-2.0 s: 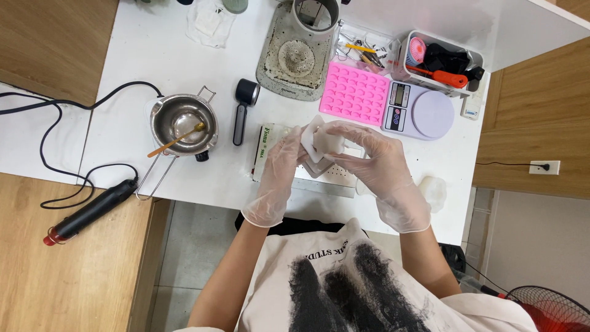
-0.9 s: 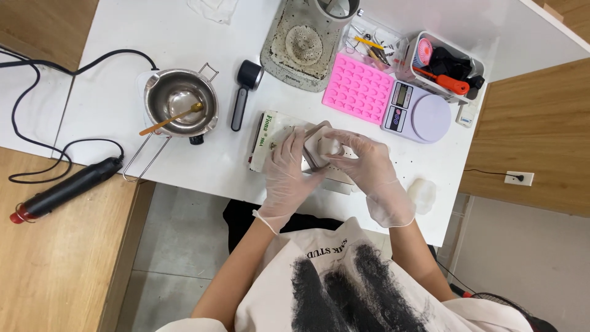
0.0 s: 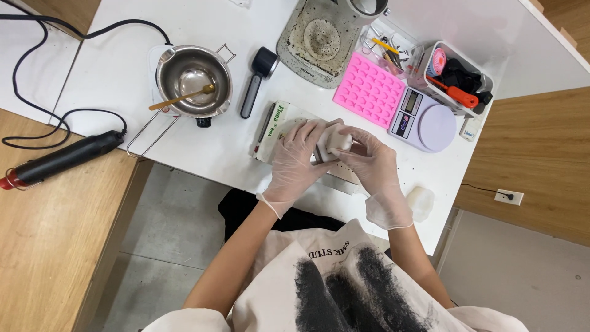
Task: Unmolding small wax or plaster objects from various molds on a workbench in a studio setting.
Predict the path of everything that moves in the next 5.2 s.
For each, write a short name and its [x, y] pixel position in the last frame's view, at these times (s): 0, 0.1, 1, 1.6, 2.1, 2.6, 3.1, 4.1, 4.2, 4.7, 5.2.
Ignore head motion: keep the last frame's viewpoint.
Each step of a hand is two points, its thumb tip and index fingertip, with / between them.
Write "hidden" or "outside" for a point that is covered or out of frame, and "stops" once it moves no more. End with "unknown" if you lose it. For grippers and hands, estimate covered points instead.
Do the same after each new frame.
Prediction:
black heat gun with red nozzle: [65, 159] [65, 159] [65, 159] [76, 160] [35, 178] [158, 189] [271, 131] [268, 106] [269, 107] [279, 111] [282, 112]
left hand: [334, 168]/[324, 121] [331, 169]/[325, 122] [229, 183]/[216, 175] [101, 168]/[79, 144] [37, 174]/[46, 162] [185, 200]/[177, 148] [281, 103]/[274, 93] [267, 73]/[249, 74] [266, 73]/[249, 76] [277, 78]/[258, 81] [283, 81]/[266, 83]

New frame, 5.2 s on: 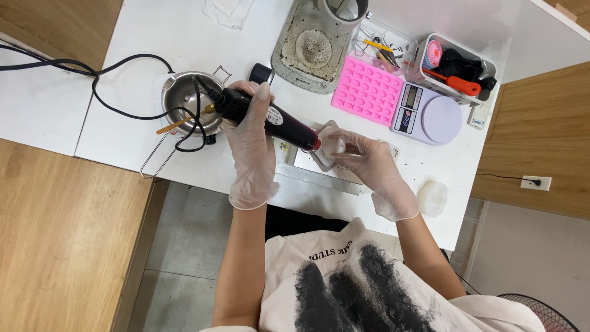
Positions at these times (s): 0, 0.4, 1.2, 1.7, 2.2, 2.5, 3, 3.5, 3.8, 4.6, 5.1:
black heat gun with red nozzle: [269, 118] [269, 119] [270, 117] [266, 118] [267, 118] [267, 118] [268, 118] [268, 120] [268, 120] [270, 120] [198, 152]
left hand: [266, 89]/[252, 93] [267, 89]/[253, 96] [251, 87]/[248, 91] [205, 105]/[247, 97] [206, 103]/[248, 96] [213, 98]/[248, 94] [214, 100]/[248, 95] [218, 99]/[246, 98] [220, 99]/[246, 99] [227, 98]/[247, 98] [156, 129]/[185, 131]

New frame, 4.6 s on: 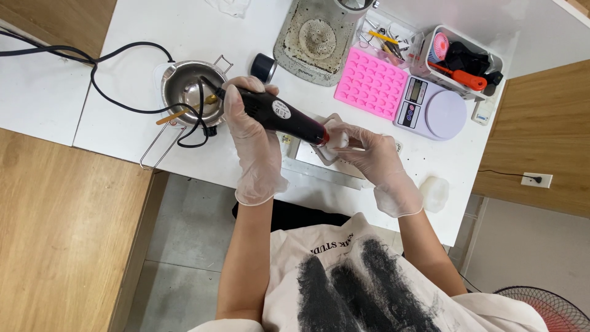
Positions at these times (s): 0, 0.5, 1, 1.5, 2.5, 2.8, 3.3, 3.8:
black heat gun with red nozzle: [277, 113] [203, 146] [121, 209] [114, 195] [124, 206] stops
left hand: [230, 90]/[250, 90] [157, 121]/[187, 124] [126, 182]/[122, 191] [124, 164]/[113, 177] [288, 168]/[276, 146] [344, 173]/[307, 126] [339, 164]/[315, 123] [339, 163]/[317, 125]

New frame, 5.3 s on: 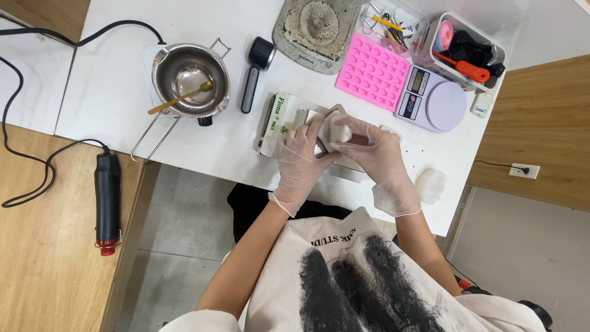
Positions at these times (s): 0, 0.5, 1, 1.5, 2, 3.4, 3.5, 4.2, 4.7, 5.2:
gray square container with white wax top: [335, 130] [334, 130] [334, 130] [334, 130] [333, 130] [334, 129] [333, 129] [332, 130] [338, 132] [347, 133]
left hand: [341, 159]/[319, 116] [339, 160]/[319, 115] [336, 161]/[318, 115] [338, 163]/[320, 114] [338, 158]/[320, 113] [337, 160]/[318, 113] [337, 160]/[318, 112] [338, 161]/[315, 110] [344, 162]/[316, 106] [346, 144]/[326, 109]
right hand: [335, 148]/[337, 121] [335, 150]/[339, 116] [337, 150]/[342, 112] [335, 152]/[342, 113] [339, 145]/[342, 116] [336, 150]/[337, 116] [334, 150]/[337, 115] [336, 151]/[338, 114] [342, 152]/[342, 114] [341, 158]/[344, 119]

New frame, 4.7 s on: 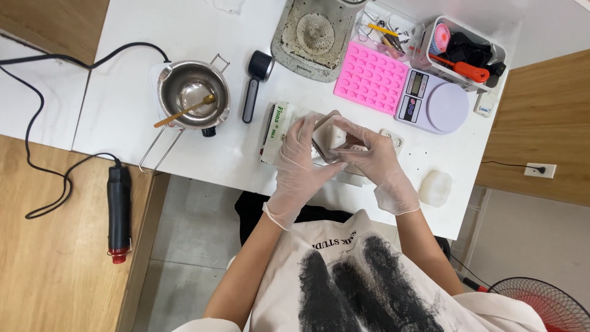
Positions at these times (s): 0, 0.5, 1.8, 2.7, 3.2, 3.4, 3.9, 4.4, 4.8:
small white wax figurine: [336, 136] [340, 138] [330, 138] [324, 137] [321, 137] [324, 137] [318, 137] [321, 136] [324, 138]
left hand: [341, 167]/[309, 114] [341, 149]/[320, 116] [334, 147]/[325, 118] [329, 144]/[322, 118] [327, 145]/[318, 118] [328, 145]/[321, 118] [326, 148]/[314, 117] [332, 149]/[324, 127] [328, 144]/[312, 115]
right hand: [339, 157]/[336, 120] [338, 163]/[339, 125] [325, 164]/[348, 118] [323, 162]/[344, 120] [325, 158]/[337, 127] [326, 157]/[337, 127] [325, 155]/[336, 126] [326, 155]/[341, 121] [323, 159]/[334, 117]

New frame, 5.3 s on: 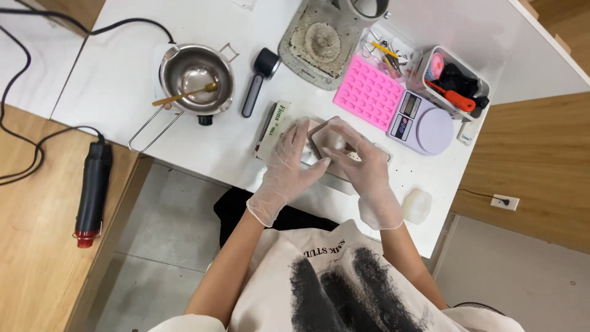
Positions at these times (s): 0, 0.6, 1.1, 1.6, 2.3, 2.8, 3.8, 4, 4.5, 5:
left hand: [324, 159]/[302, 118] [334, 162]/[312, 116] [332, 164]/[313, 118] [332, 163]/[316, 119] [331, 163]/[316, 117] [329, 161]/[315, 117] [333, 162]/[317, 115] [333, 162]/[317, 117] [334, 162]/[315, 112] [332, 158]/[320, 111]

